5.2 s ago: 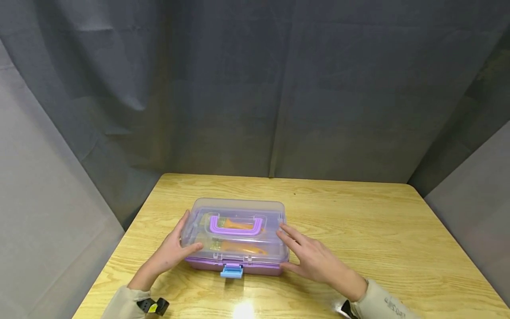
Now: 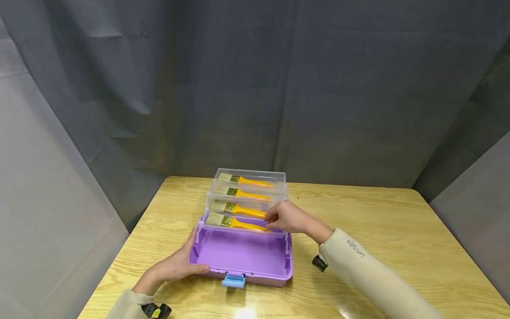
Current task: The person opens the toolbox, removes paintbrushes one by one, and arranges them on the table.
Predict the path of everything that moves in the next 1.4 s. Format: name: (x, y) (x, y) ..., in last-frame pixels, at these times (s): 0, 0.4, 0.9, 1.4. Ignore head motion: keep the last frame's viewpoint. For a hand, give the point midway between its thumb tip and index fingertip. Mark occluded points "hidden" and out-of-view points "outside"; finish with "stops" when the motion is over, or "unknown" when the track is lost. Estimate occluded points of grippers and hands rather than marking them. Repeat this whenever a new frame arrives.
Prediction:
right hand: (272, 224) (270, 226) (264, 223) (257, 219)

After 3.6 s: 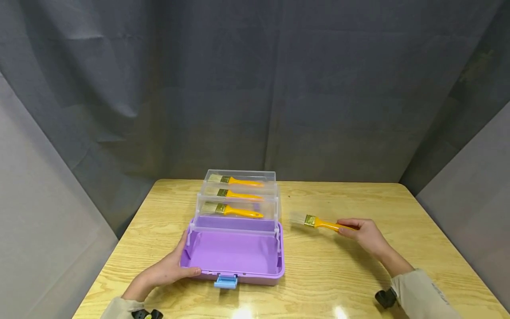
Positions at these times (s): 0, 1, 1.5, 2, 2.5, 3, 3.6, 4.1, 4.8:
yellow-handled paintbrush: (322, 223) (304, 239) (292, 237) (290, 237) (288, 242) stops
right hand: (343, 223) (313, 248) (300, 244) (300, 244) (287, 217) (264, 210) (262, 215) (256, 214) (253, 204)

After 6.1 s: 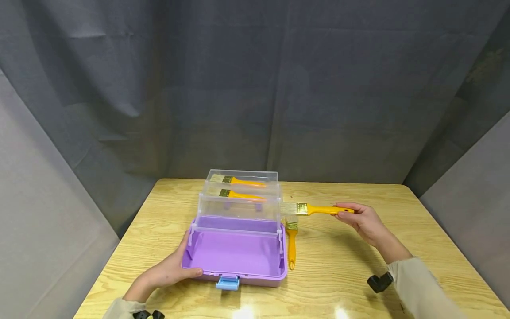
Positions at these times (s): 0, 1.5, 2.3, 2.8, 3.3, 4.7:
yellow-handled paintbrush: (316, 210) (324, 234) (312, 240) (311, 242) stops
right hand: (342, 208) (338, 244) (319, 250) (320, 253) (322, 248) (270, 191)

